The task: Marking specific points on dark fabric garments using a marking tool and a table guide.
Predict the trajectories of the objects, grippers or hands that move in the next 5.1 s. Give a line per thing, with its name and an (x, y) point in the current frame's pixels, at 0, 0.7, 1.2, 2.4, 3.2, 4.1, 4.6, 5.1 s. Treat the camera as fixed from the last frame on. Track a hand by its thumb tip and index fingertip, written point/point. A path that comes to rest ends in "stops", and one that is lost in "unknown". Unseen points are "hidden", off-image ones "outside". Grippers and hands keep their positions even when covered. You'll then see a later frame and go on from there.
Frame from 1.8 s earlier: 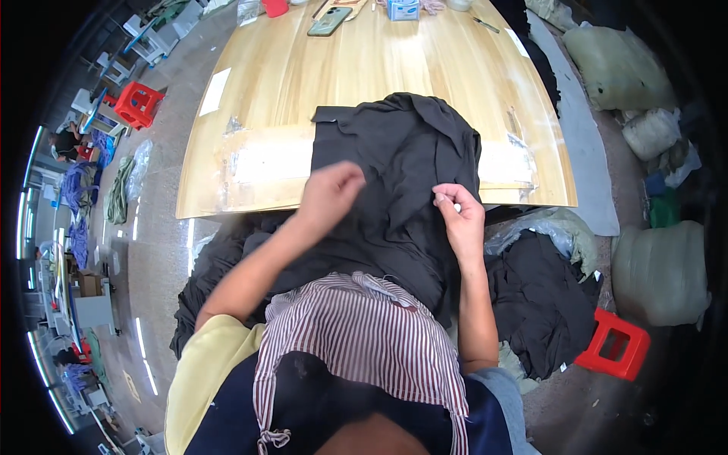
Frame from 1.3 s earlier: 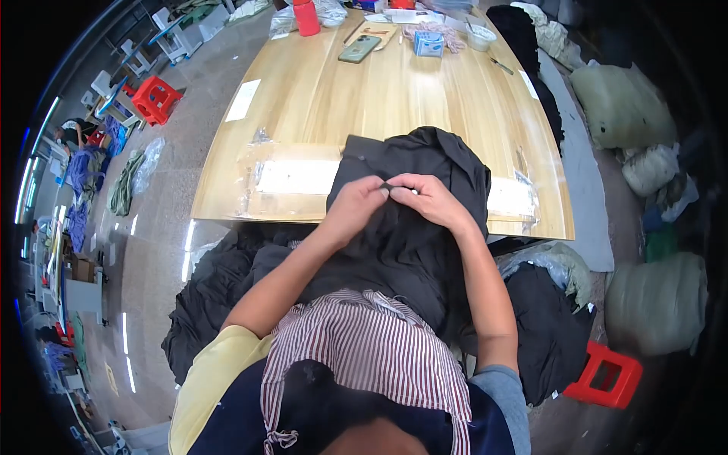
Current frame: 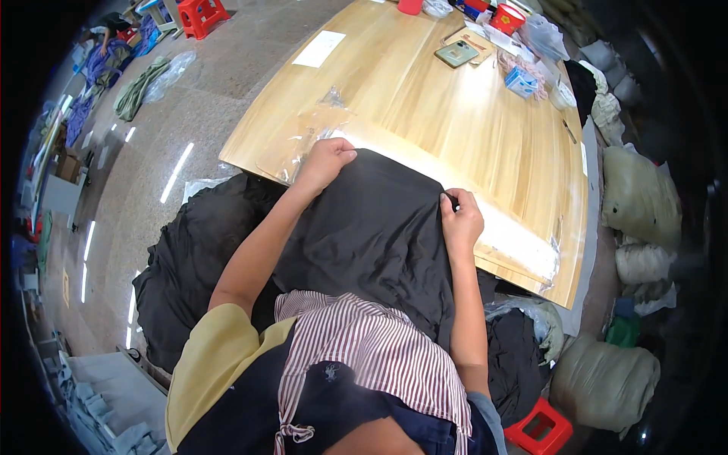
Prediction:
white marking chalk: (457, 208) (454, 207) (438, 195) (400, 165) (429, 244) (461, 270) hidden hidden
black garment: (375, 233) (380, 234) (379, 231) (371, 222) (382, 238) (407, 262) (512, 232) (484, 184)
left hand: (355, 155)/(353, 157) (427, 222)/(435, 204) (428, 223)/(435, 205) (427, 217)/(435, 201) (421, 192)/(415, 191) (392, 216)/(397, 205) (519, 99)/(509, 103) (365, 124)/(372, 119)
right hand: (446, 196)/(450, 195) (445, 199)/(452, 197) (444, 178)/(438, 188) (399, 167)/(398, 161) (427, 223)/(414, 218) (445, 264)/(439, 268) (617, 172)/(617, 170) (439, 209)/(439, 202)

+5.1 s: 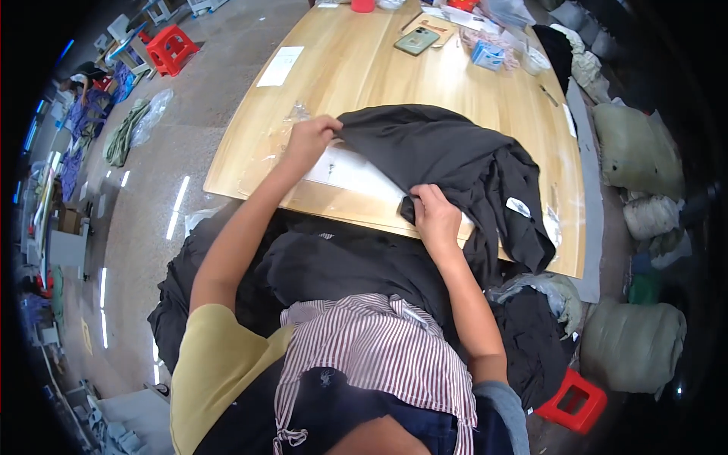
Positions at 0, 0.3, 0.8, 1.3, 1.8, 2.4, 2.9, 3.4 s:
white marking chalk: hidden hidden hidden hidden hidden (453, 186) (412, 174) (403, 159)
black garment: (461, 165) (447, 160) (449, 158) (457, 157) (460, 160) (452, 157) (451, 152) (446, 154)
left hand: (330, 131)/(337, 125) (324, 156)/(330, 149) (319, 163)/(321, 161) (430, 241)/(428, 205) (411, 219)/(405, 188) (418, 230)/(410, 192) (420, 222)/(412, 185) (420, 222)/(412, 191)
right hand: (419, 200)/(417, 193) (430, 196)/(424, 190) (432, 190)/(427, 183) (434, 187)/(429, 181) (433, 188)/(426, 185) (441, 179)/(434, 175) (410, 177)/(408, 173) (395, 166)/(396, 163)

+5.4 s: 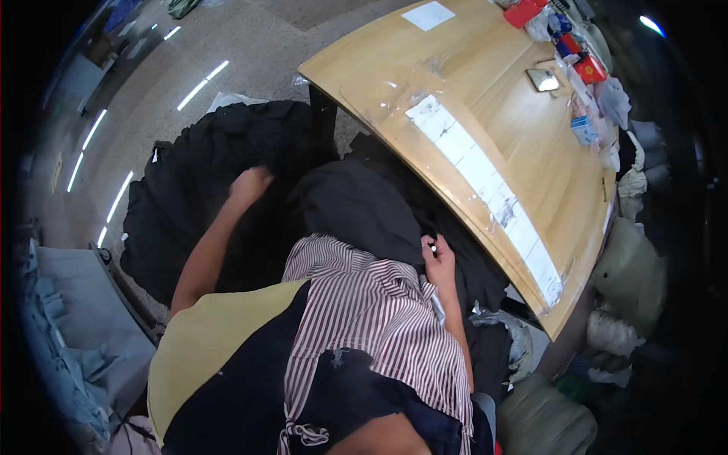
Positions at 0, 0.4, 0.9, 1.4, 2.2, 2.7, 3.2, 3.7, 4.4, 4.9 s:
white marking chalk: (433, 248) (483, 259) (516, 259) (538, 259) hidden hidden hidden hidden (556, 249) (500, 206)
black garment: (364, 210) (389, 229) (523, 259) (481, 235) (475, 227) (483, 241) (480, 240) (486, 247) (443, 232) (418, 207)
left hand: (257, 199)/(253, 196) (342, 189)/(335, 163) (440, 98)/(444, 99) (496, 165)/(504, 153) (465, 141)/(459, 122) (478, 146)/(476, 128) (460, 145)/(452, 121) (502, 158)/(497, 152) (404, 147)/(412, 136) (418, 131)/(415, 129)
right hand: (423, 243)/(422, 242) (465, 252)/(465, 256) (650, 306)/(648, 294) (535, 246)/(541, 240) (501, 221)/(505, 221) (499, 214)/(502, 212) (499, 213)/(502, 212) (513, 224)/(514, 218) (531, 243)/(531, 237) (497, 194)/(498, 198)

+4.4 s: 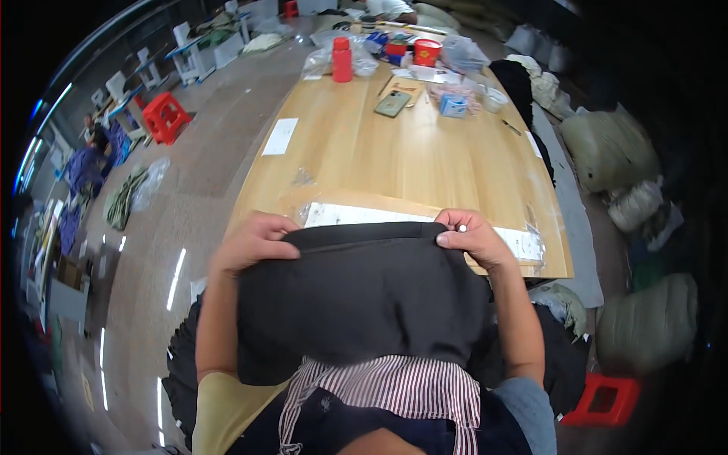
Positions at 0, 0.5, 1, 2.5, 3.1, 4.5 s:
white marking chalk: (463, 229) (427, 228) (432, 229) (400, 211) (385, 197) hidden
black garment: (364, 290) (366, 277) (370, 275) (366, 272) (358, 264) (413, 276)
left hand: (291, 259)/(295, 247) (325, 228)/(323, 227) (332, 222)/(325, 221) (412, 260)/(412, 236) (408, 245)/(409, 230) (389, 213)/(397, 216)
right hand: (436, 245)/(436, 239) (417, 222)/(421, 223) (422, 226)/(427, 225) (393, 218)/(396, 216) (383, 199)/(386, 204) (462, 257)/(457, 242)

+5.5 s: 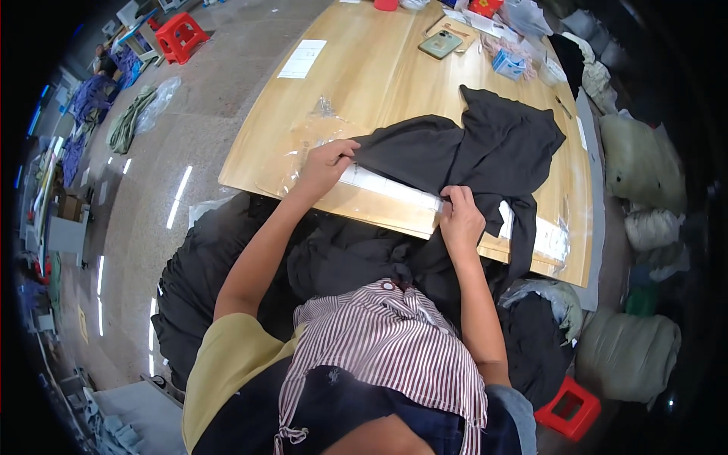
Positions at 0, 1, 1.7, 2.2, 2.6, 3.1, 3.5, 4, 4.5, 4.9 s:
white marking chalk: hidden hidden (432, 183) (429, 181) (404, 169) (426, 160) (451, 266) (401, 279) (447, 267) (473, 275)
black garment: (472, 159) (476, 165) (474, 157) (476, 154) (475, 156) (480, 159) (491, 154) (168, 109) hidden hidden
left hand: (349, 159)/(352, 154) (431, 229)/(435, 198) (431, 227)/(434, 201) (433, 225)/(434, 198) (431, 221)/(431, 193) (433, 219)/(434, 197) (438, 187)/(451, 143) (109, 179)/(107, 187) (253, 330)/(247, 314) (345, 237)/(330, 223)
right hand: (452, 204)/(449, 194) (469, 189)/(466, 173) (429, 188)/(427, 181) (425, 184)/(430, 182) (403, 173)/(407, 167) (424, 162)/(424, 165) (454, 263)/(450, 267) (397, 283)/(400, 280) (441, 271)/(435, 264) (390, 264)/(396, 254)

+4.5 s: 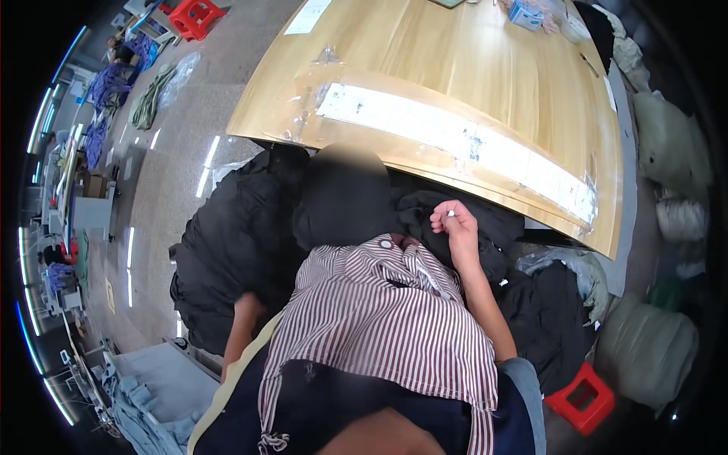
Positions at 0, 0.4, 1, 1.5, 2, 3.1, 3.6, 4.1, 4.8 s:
white marking chalk: (450, 214) (476, 219) (538, 235) hidden hidden hidden hidden hidden hidden
black garment: hidden (362, 210) (342, 259) (314, 191) (338, 233) (360, 248) (394, 233) (378, 248) (402, 233)
left hand: (262, 293)/(256, 278) (342, 188)/(326, 176) (111, 182)/(136, 167) (201, 98)/(260, 92) (377, 268)/(357, 253) (375, 201)/(390, 196) (368, 204)/(372, 197) (353, 181)/(370, 189) (348, 202)/(356, 192)
right hand: (444, 218)/(436, 211) (389, 213)/(396, 202) (505, 234)/(506, 233) (350, 283)/(355, 238) (394, 199)/(389, 152) (321, 221)/(342, 222) (483, 193)/(479, 204) (340, 228)/(325, 217) (402, 188)/(405, 196)

